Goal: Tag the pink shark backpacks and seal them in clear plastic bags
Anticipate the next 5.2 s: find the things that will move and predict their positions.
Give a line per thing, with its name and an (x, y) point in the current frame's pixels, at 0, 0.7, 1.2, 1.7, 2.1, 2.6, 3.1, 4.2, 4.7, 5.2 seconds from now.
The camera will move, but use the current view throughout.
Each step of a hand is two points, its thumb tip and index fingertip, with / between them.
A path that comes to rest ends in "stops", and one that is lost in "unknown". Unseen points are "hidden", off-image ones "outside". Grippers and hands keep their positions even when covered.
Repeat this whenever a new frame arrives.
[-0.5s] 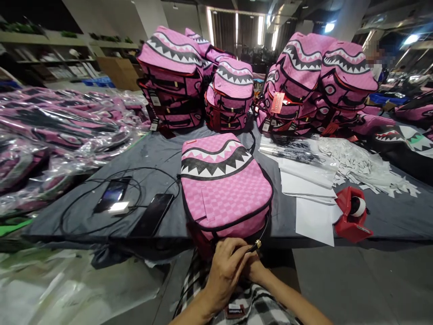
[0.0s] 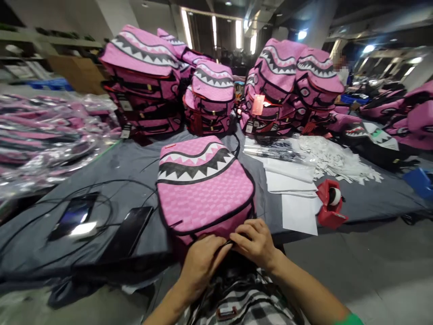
pink shark backpack: (205, 191) (198, 190) (195, 191) (195, 191) (195, 191) (195, 191) (195, 191) (195, 191) (200, 191) (200, 191)
white tissue paper sheet: (300, 213) (299, 212) (297, 217) (281, 239) (216, 304) (203, 271) (201, 259) (232, 230) (219, 243) (218, 242)
left hand: (226, 244)/(227, 246) (215, 253)/(215, 245) (181, 279)/(197, 258) (260, 291)/(265, 253) (231, 274)/(240, 283) (199, 253)/(205, 248) (207, 258)/(211, 254) (216, 246)/(222, 241) (208, 250)/(211, 246) (212, 252)/(214, 248)
right hand: (236, 243)/(230, 235) (290, 214)/(293, 217) (298, 202)/(301, 209) (277, 227)/(280, 233) (227, 292)/(219, 264) (240, 240)/(242, 245) (241, 231)/(238, 234) (245, 205)/(254, 205) (242, 227)/(234, 225) (246, 230)/(241, 230)

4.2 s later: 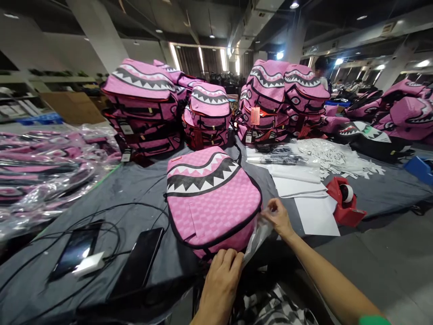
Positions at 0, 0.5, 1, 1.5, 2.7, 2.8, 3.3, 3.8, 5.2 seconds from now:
pink shark backpack: (212, 200) (216, 203) (216, 203) (210, 189) (218, 189) (215, 187) (218, 196) stops
white tissue paper sheet: (258, 237) (250, 254) (251, 253) (237, 239) (239, 231) (236, 228) (242, 247) (245, 249) (242, 251)
left hand: (239, 261)/(244, 254) (232, 266)/(235, 260) (237, 267)/(237, 263) (219, 249)/(220, 250) (214, 243)/(220, 238) (211, 243)/(219, 239) (232, 261)/(228, 259) (230, 251)/(232, 244) (225, 277)/(231, 274)
right hand: (262, 212)/(270, 212) (263, 236)/(254, 235) (267, 239)/(261, 240) (258, 233)/(260, 223) (253, 211)/(253, 220) (254, 215)/(251, 222) (255, 230)/(250, 230) (255, 230)/(256, 232) (266, 238)/(257, 242)

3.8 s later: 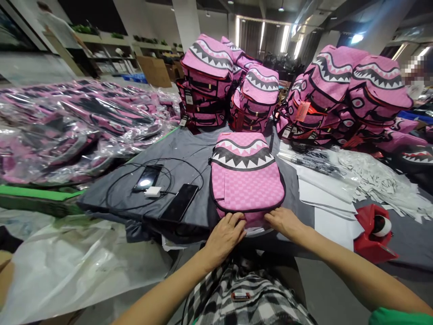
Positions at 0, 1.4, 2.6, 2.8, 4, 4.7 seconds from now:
white tissue paper sheet: (255, 231) (253, 232) (265, 226) (266, 225) (266, 223) (275, 228)
left hand: (243, 227)/(246, 222) (235, 243)/(240, 244) (266, 234)/(258, 238) (266, 228)/(260, 244) (276, 211)/(270, 232) (271, 238)/(268, 247)
right hand: (268, 220)/(267, 223) (275, 231)/(267, 231) (277, 215)/(275, 220) (277, 212)/(273, 217) (264, 228)/(264, 224) (276, 217)/(278, 221)

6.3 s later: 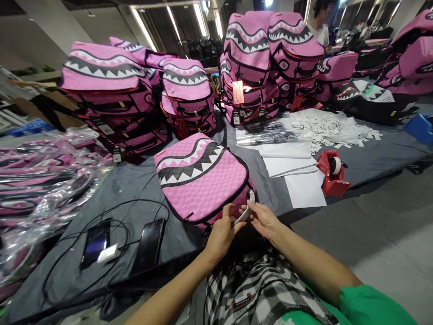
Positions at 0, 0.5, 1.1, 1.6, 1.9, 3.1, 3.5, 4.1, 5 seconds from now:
pink shark backpack: (204, 181) (195, 182) (197, 182) (204, 180) (205, 179) (205, 179) (206, 180) (210, 183) (216, 181)
white tissue paper sheet: (246, 212) (253, 206) (255, 205) (247, 208) (246, 206) (244, 202) (238, 204) (200, 242) (200, 242)
left hand: (243, 222)/(238, 209) (247, 221)/(246, 222) (245, 220)/(242, 214) (250, 226)/(246, 213) (252, 227)/(244, 213) (242, 218)/(240, 207) (236, 237)/(245, 223) (211, 232)/(212, 227) (189, 201)/(183, 194)
right hand: (244, 200)/(246, 204) (314, 192)/(312, 193) (348, 178)/(351, 185) (259, 214)/(262, 221) (248, 217)/(251, 223) (250, 216)/(249, 216) (260, 211)/(257, 210) (251, 222)/(250, 220) (254, 175)/(256, 176)

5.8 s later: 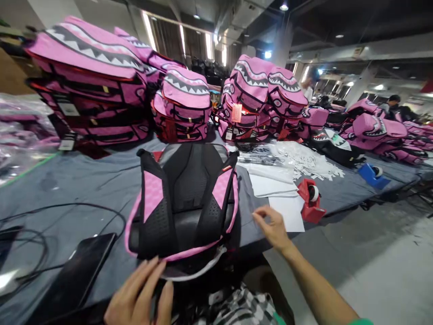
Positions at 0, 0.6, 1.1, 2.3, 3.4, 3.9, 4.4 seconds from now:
white tissue paper sheet: (288, 214) (285, 211) (285, 214) (286, 208) (243, 260) (246, 259) (214, 258)
left hand: (170, 270)/(165, 249) (147, 238)/(154, 220) (249, 258)/(257, 256) (286, 245)/(285, 226) (218, 262)/(225, 258) (205, 264)/(209, 258) (224, 268)/(228, 261)
right hand: (251, 217)/(250, 219) (282, 212)/(282, 216) (279, 211)/(283, 215) (293, 188)/(295, 192) (247, 237)/(249, 239) (229, 234)/(237, 239) (199, 241)/(216, 238)

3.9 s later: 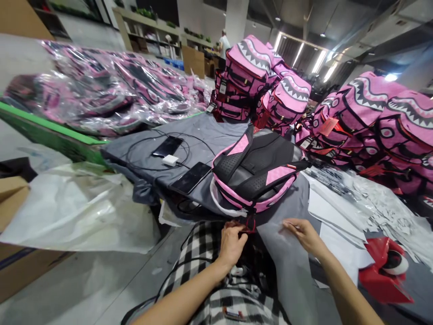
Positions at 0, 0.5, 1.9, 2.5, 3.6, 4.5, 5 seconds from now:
white tissue paper sheet: (286, 257) (258, 233) (258, 231) (260, 230) (252, 227) (252, 242) (255, 228)
left hand: (245, 232)/(249, 231) (258, 248)/(263, 246) (251, 221)/(250, 218) (255, 212)/(251, 214) (254, 216)/(251, 214) (256, 228)/(252, 218) (258, 217)/(259, 216)
right hand: (280, 224)/(280, 236) (257, 211)/(266, 220) (259, 216)/(261, 220) (265, 208)/(261, 209) (260, 214)/(258, 212) (257, 215)/(255, 221) (258, 212)/(258, 218)

